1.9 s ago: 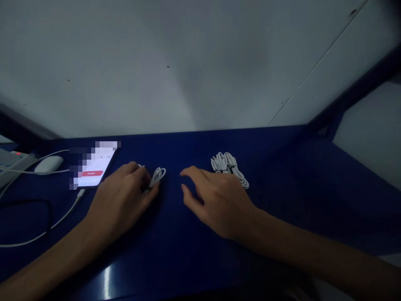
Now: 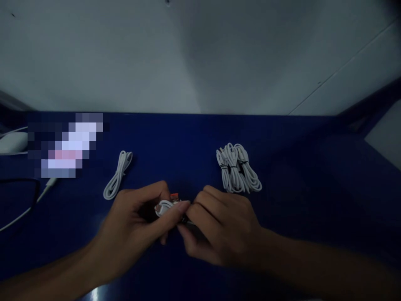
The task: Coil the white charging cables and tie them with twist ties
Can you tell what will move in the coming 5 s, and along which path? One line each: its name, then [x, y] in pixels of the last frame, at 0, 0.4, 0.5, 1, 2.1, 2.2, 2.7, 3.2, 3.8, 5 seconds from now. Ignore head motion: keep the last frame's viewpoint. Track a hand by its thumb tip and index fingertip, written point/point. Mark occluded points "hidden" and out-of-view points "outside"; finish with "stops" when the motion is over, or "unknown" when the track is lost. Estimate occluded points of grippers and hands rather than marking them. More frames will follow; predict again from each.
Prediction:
coiled white USB charging cable: [174, 211] [171, 209] [171, 209] [184, 203] [181, 199] [178, 204] [176, 196] [180, 193] [179, 195] [180, 204]
black twist tie: hidden hidden hidden [187, 199] [187, 189] [184, 196] [180, 189] [186, 196] [191, 204] [185, 203]
left hand: [184, 212]/[170, 224] [184, 209]/[181, 208] [185, 209]/[182, 208] [189, 201]/[184, 192] [184, 193]/[182, 174] [185, 198]/[184, 182] [183, 191]/[183, 161] [185, 200]/[188, 174] [186, 210]/[193, 177] [187, 213]/[185, 196]
right hand: [181, 218]/[190, 223] [182, 213]/[184, 216] [185, 209]/[186, 216] [194, 191]/[194, 209] [194, 197]/[189, 200] [193, 201]/[187, 203] [209, 179]/[208, 193] [185, 230]/[191, 199] [189, 217]/[187, 205] [187, 210]/[183, 212]

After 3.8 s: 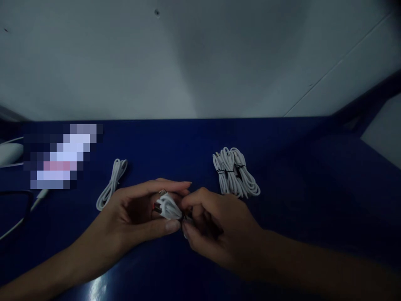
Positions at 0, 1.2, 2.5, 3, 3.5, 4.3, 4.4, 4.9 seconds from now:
coiled white USB charging cable: [170, 207] [171, 218] [155, 198] [159, 209] [162, 206] [166, 202] [168, 207] [166, 203]
black twist tie: [184, 216] [178, 216] [169, 205] [171, 204] [173, 225] [177, 218] [177, 217] [179, 214]
left hand: [179, 223]/[185, 188] [179, 227]/[177, 208] [143, 207]/[157, 200] [151, 219]/[171, 201] unknown
right hand: [183, 230]/[180, 217] [180, 222]/[177, 224] [177, 224]/[180, 244] [198, 212]/[194, 209] [191, 223]/[178, 237] [189, 216]/[180, 216] [189, 216]/[177, 218] [192, 220]/[176, 221]

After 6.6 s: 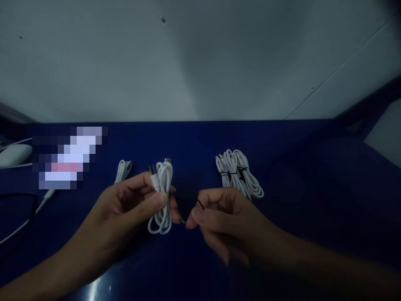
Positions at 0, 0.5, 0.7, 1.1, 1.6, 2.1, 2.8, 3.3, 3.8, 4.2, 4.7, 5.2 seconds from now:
coiled white USB charging cable: [162, 197] [170, 191] [176, 200] [158, 202] [160, 194] [169, 198] [158, 205] [164, 205] [160, 199] [164, 196] [168, 192] [158, 197]
black twist tie: [192, 212] [189, 218] [197, 209] [179, 206] [181, 208] [191, 207] [179, 203] [190, 204] [194, 194] [182, 213] [188, 195] [184, 202]
left hand: [172, 193]/[176, 201] [177, 205]/[166, 207] [180, 217]/[176, 215] [161, 199]/[172, 206] [172, 192]/[172, 194] [176, 202]/[175, 210] [163, 194]/[176, 204] [171, 196]/[177, 210] [164, 190]/[173, 200] [173, 193]/[170, 200] [176, 198]/[168, 206] [166, 199]/[166, 200]
right hand: [189, 209]/[193, 234] [197, 225]/[204, 245] [210, 206]/[211, 223] [197, 204]/[209, 233] [191, 222]/[195, 244] [201, 212]/[214, 227] [192, 208]/[200, 224] [202, 198]/[218, 222] [189, 217]/[190, 206] [184, 217]/[193, 230] [207, 194]/[200, 199] [189, 199]/[191, 212]

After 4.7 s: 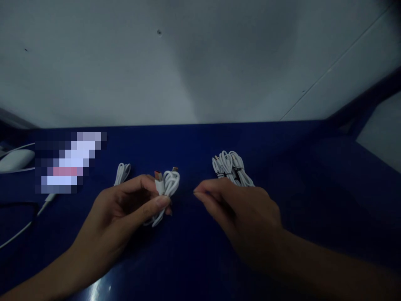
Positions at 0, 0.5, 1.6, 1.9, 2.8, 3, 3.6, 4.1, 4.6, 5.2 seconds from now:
coiled white USB charging cable: [165, 192] [155, 197] [135, 281] [152, 243] [167, 248] [168, 251] [150, 211] [156, 206] [157, 255] [141, 270]
black twist tie: [184, 195] [180, 201] outside [189, 280] [193, 270] [193, 273] [166, 220] [170, 203] [177, 262] [163, 269]
left hand: [173, 198]/[165, 205] [163, 198]/[164, 199] [150, 297]/outside [164, 252]/[152, 258] [177, 253]/[168, 266] [177, 256]/[171, 264] [162, 213]/[163, 218] [164, 201]/[173, 186] [174, 249]/[182, 238] [161, 266]/[171, 257]
right hand: [201, 193]/[195, 198] [185, 198]/[187, 210] unknown

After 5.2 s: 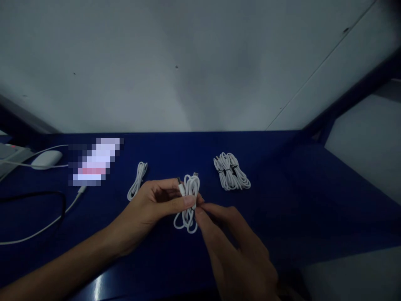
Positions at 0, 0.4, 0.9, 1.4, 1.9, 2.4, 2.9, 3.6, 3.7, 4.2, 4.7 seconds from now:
coiled white USB charging cable: [188, 203] [185, 195] [168, 177] [173, 192] [170, 192] [173, 195] [172, 193] [171, 190] stops
black twist tie: [198, 207] [194, 220] [193, 231] [206, 216] [203, 206] [201, 206] [204, 205] [200, 205] [199, 206] [204, 206] [206, 209]
left hand: [200, 200]/[203, 197] [192, 185]/[194, 188] [174, 169]/[180, 169] [199, 195]/[193, 211] [199, 194]/[194, 205] [199, 197]/[192, 214] [199, 195]/[188, 214] [197, 191]/[184, 210] [196, 190]/[183, 209] [194, 190]/[182, 208] [195, 186]/[187, 206]
right hand: [210, 225]/[191, 212] [200, 229]/[189, 217] [204, 244]/[192, 248] [215, 209]/[210, 217] [211, 207]/[206, 216] [211, 209]/[207, 215] [220, 211]/[212, 212] [209, 218]/[202, 220] [212, 218]/[203, 219] [220, 221]/[212, 224] [220, 213]/[215, 226]

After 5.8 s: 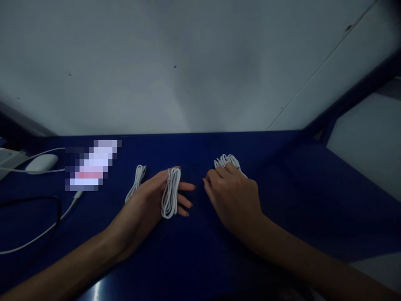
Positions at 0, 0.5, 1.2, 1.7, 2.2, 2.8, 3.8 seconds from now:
coiled white USB charging cable: [171, 192] [173, 196] [174, 192] [185, 193] [187, 189] [187, 192] [188, 189]
left hand: [172, 173]/[187, 173] [175, 176]/[190, 183] [182, 177]/[191, 174] [182, 178]/[192, 169] [183, 175]/[191, 167] [183, 173]/[194, 165] [183, 173]/[194, 169]
right hand: [215, 179]/[213, 188] [206, 178]/[210, 187] [194, 175]/[196, 176] [189, 183]/[183, 189] [190, 178]/[193, 189] [193, 175]/[188, 176] [193, 177]/[197, 182]

